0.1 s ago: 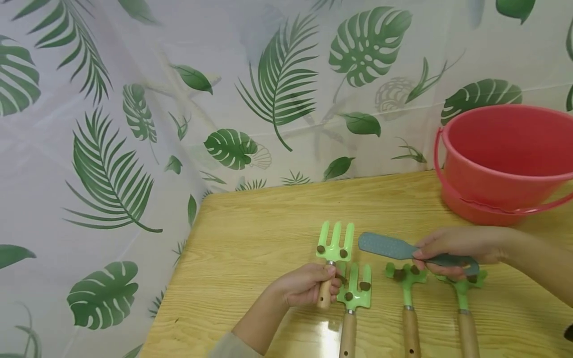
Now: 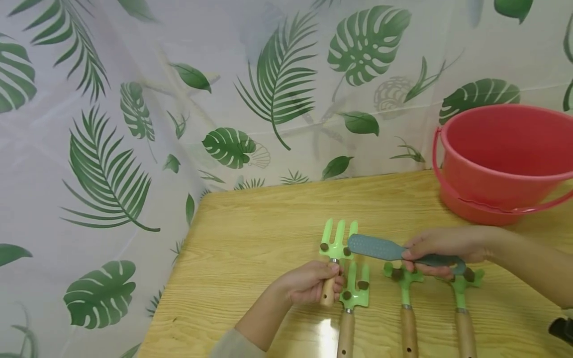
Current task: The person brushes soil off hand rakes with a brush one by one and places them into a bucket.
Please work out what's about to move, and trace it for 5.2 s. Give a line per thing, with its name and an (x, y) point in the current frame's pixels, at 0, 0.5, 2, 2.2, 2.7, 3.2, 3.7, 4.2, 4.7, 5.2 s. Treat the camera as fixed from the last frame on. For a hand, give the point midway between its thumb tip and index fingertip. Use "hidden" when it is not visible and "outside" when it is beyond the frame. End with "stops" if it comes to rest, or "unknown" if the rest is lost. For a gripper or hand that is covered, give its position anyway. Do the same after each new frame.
blue-gray brush: (406, 255) (377, 259) (396, 227) (396, 228) (387, 238) (376, 254) (376, 259) (378, 252) (381, 231) (388, 214)
left hand: (346, 264) (356, 261) (352, 271) (353, 270) (355, 267) (358, 263) (356, 262) (354, 265) (353, 270) (352, 273)
right hand: (408, 256) (382, 261) (394, 233) (393, 233) (389, 243) (380, 258) (379, 262) (380, 254) (381, 235) (386, 221)

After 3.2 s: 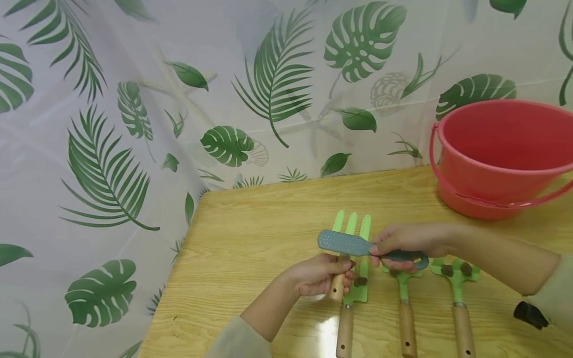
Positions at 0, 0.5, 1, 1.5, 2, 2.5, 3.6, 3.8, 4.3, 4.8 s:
blue-gray brush: (373, 250) (374, 254) (375, 247) (379, 227) (386, 209) (376, 223) (374, 245) (373, 243) (380, 225) (392, 209)
left hand: (356, 259) (354, 258) (353, 261) (351, 266) (350, 268) (350, 266) (351, 259) (350, 260) (349, 268) (345, 268)
right hand: (378, 253) (377, 257) (378, 250) (378, 231) (383, 216) (376, 228) (376, 248) (375, 245) (380, 229) (388, 213)

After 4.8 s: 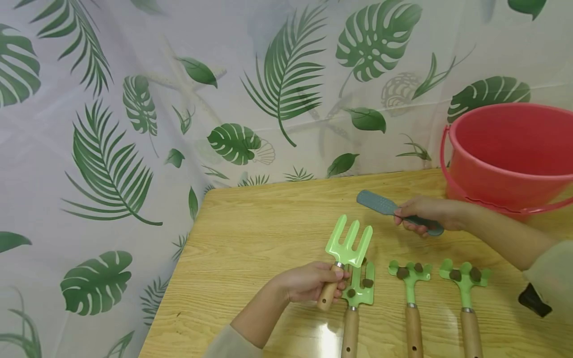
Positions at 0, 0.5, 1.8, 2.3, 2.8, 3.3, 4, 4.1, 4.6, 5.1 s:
green hand fork with wooden handle: (341, 263) (331, 252) (329, 228) (330, 226) (330, 228) (330, 230) (327, 228) (327, 228) (330, 224) (335, 222)
blue-gray brush: (400, 212) (399, 204) (368, 226) (358, 232) (365, 235) (383, 233) (398, 212) (399, 211) (389, 207) (366, 224)
left hand: (351, 271) (333, 258) (325, 222) (328, 221) (324, 224) (323, 229) (323, 226) (323, 226) (324, 223) (330, 221)
right hand: (396, 216) (395, 210) (364, 229) (354, 234) (362, 237) (378, 234) (391, 212) (392, 209) (383, 207) (362, 224)

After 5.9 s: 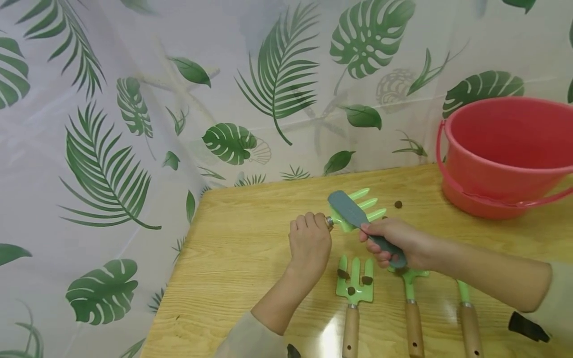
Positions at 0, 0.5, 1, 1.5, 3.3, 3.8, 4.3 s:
green hand fork with wooden handle: (333, 221) (329, 220) (327, 218) (324, 221) (387, 149) (451, 148) (481, 153)
blue-gray brush: (367, 228) (376, 224) (384, 216) (399, 212) (533, 244) (555, 256) (560, 263)
left hand: (329, 218) (325, 217) (324, 216) (321, 220) (375, 159) (426, 153) (456, 170)
right hand: (364, 229) (373, 225) (380, 220) (394, 215) (526, 248) (550, 261) (554, 268)

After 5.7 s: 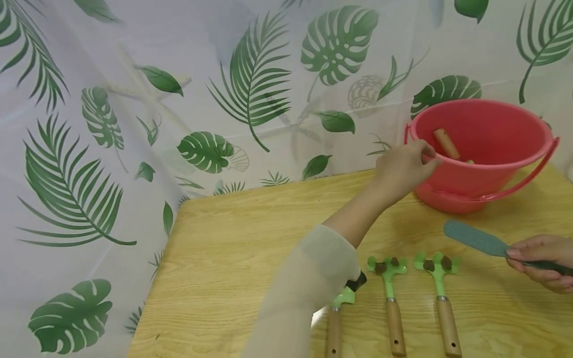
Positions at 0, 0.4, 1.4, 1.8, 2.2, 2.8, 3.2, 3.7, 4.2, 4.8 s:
green hand fork with wooden handle: (337, 308) (337, 308) (337, 308) (337, 308) (337, 308) (336, 309) (338, 307) (329, 304) (328, 302) (325, 298)
blue-gray brush: (509, 252) (517, 249) (508, 249) (505, 248) (500, 255) (496, 258) (493, 259) (490, 255) (486, 256) (483, 257)
left hand: (433, 162) (421, 182) (362, 248) (349, 269) (336, 290) (341, 318) (338, 317) (337, 313) (334, 311) (331, 307)

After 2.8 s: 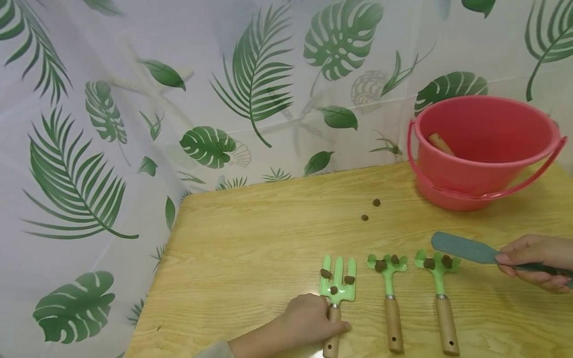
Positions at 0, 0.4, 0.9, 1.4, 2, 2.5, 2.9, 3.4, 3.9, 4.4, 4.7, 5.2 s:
green hand fork with wooden handle: (336, 305) (337, 304) (328, 300) (327, 299) (324, 295) (328, 280) (337, 277) (343, 268) (347, 268) (346, 271) stops
blue-gray brush: (499, 258) (496, 258) (492, 255) (489, 255) (485, 257) (463, 249) (443, 248) (410, 256) (402, 259) (401, 252) (400, 238) (406, 217)
left hand: (340, 315) (337, 313) (336, 310) (334, 308) (331, 303) (336, 289) (346, 288) (355, 278) (359, 277) (358, 281) stops
right hand: (496, 259) (494, 261) (489, 259) (486, 259) (482, 261) (462, 254) (444, 253) (414, 257) (407, 260) (406, 253) (402, 242) (402, 223)

